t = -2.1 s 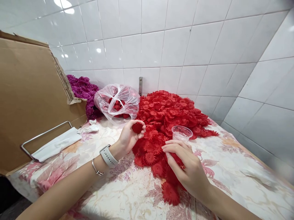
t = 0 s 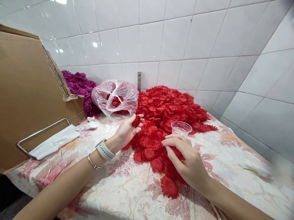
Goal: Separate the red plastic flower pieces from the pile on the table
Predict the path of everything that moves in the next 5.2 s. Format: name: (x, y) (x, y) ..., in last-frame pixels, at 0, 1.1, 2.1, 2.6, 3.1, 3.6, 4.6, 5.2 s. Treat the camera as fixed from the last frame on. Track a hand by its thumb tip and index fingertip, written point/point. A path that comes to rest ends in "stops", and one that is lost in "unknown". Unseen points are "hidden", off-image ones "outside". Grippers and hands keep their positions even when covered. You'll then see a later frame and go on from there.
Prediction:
stack of red plastic flower pieces: (136, 121) (133, 120) (134, 120) (141, 127) (149, 134) (154, 143) (160, 137) (161, 141)
left hand: (136, 115)/(144, 115) (137, 122)/(137, 115) (132, 111)/(139, 123) (143, 114)/(143, 128) (150, 126)/(157, 129) (154, 130)/(164, 134) (162, 143)/(162, 131) (165, 148)/(170, 137)
right hand: (169, 146)/(163, 147) (168, 147)/(163, 148) (169, 147)/(163, 147) (169, 146)/(162, 147) (181, 124)/(175, 125) (177, 123)/(175, 125) (183, 128)/(175, 130) (164, 137)/(155, 138)

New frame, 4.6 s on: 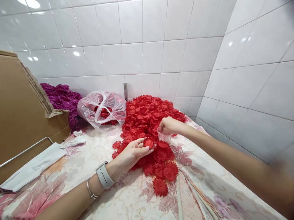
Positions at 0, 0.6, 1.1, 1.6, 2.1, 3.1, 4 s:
stack of red plastic flower pieces: (149, 144) (150, 147) (151, 146) (153, 143) (168, 123) (170, 126) (158, 154)
left hand: (152, 149)/(150, 138) (154, 153)/(157, 143) (153, 149)/(157, 143) (149, 138)/(152, 147) (142, 134)/(147, 141) (148, 148)/(151, 146) (153, 152)/(154, 146)
right hand: (167, 133)/(162, 135) (152, 143)/(145, 146) (155, 142)/(149, 145) (150, 141)/(154, 141) (165, 127)/(162, 123) (165, 122)/(168, 131) (149, 145)/(155, 156)

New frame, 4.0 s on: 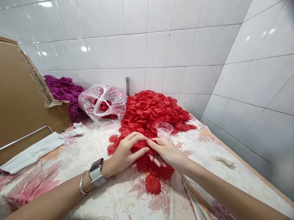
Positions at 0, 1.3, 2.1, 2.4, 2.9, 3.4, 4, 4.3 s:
stack of red plastic flower pieces: (153, 150) (147, 146) (159, 139) (154, 142) (160, 142) (155, 141) (158, 142) (158, 143)
left hand: (147, 148)/(148, 142) (140, 136)/(137, 139) (114, 118)/(115, 122) (108, 127)/(106, 124) (107, 129)/(105, 126) stops
right hand: (144, 140)/(149, 152) (150, 144)/(157, 151) (153, 138)/(156, 138) (150, 141)/(148, 141) (148, 139)/(161, 148) (154, 142)/(149, 142) (154, 141)/(156, 146) (150, 142)/(153, 145)

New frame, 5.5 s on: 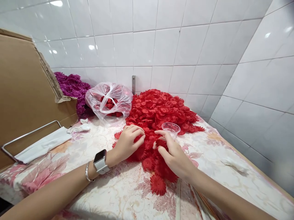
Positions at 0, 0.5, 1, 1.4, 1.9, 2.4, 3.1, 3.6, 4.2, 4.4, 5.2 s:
stack of red plastic flower pieces: (161, 144) (161, 149) (158, 144) (158, 143) (156, 146) (160, 140) (164, 137) (163, 149) (165, 136) (160, 138) (143, 138)
left hand: (145, 136)/(146, 139) (158, 153)/(159, 148) (147, 136)/(147, 138) (143, 135)/(142, 131) (152, 141)/(151, 145) (146, 137)/(145, 135) (142, 131)/(139, 130) (158, 151)/(154, 150) (138, 128)/(136, 127) (146, 134)/(145, 125) (152, 137)/(150, 142)
right hand: (158, 145)/(153, 133) (156, 149)/(157, 153) (156, 140)/(154, 144) (156, 143)/(151, 140) (152, 144)/(157, 153) (156, 139)/(156, 146) (161, 133)/(158, 135) (154, 151)/(160, 155) (162, 133)/(156, 132) (159, 139)/(153, 128) (159, 138)/(157, 131)

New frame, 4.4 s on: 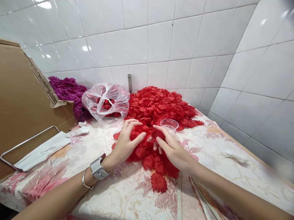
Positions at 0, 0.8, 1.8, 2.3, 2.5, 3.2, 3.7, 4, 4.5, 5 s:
stack of red plastic flower pieces: (158, 136) (141, 137) (140, 138) (147, 143) (144, 141) (144, 142) (143, 147) (146, 145) (142, 144) (146, 145)
left hand: (144, 133)/(143, 124) (150, 135)/(149, 140) (149, 134)/(139, 144) (155, 141)/(148, 150) (152, 138)/(141, 148) (151, 139)/(147, 148) (150, 136)/(139, 152) (154, 143)/(147, 153) (153, 141)/(140, 150) (157, 144)/(153, 154)
right hand: (157, 137)/(152, 126) (158, 136)/(155, 129) (155, 138)/(165, 147) (155, 141)/(152, 143) (154, 140)/(153, 139) (155, 136)/(164, 141) (152, 147)/(151, 149) (160, 135)/(163, 139) (157, 136)/(161, 139) (159, 134)/(162, 142)

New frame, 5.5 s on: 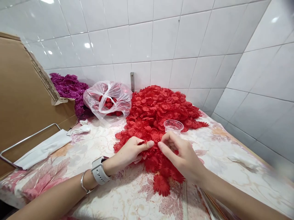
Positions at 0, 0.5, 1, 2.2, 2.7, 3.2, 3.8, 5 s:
stack of red plastic flower pieces: (144, 146) (146, 142) (148, 152) (152, 151) (150, 152) (146, 143) (149, 148) (147, 145)
left hand: (155, 141)/(141, 153) (156, 139)/(150, 150) (154, 141)/(143, 160) (162, 148)/(154, 158) (158, 142)/(147, 157) (156, 140)/(145, 152) (159, 146)/(148, 157) (156, 141)/(149, 157)
right hand: (159, 144)/(164, 150) (164, 136)/(172, 138) (154, 151)/(153, 150) (168, 132)/(173, 134) (157, 148)/(157, 153) (167, 136)/(172, 137) (172, 134)/(175, 138) (163, 140)/(173, 142)

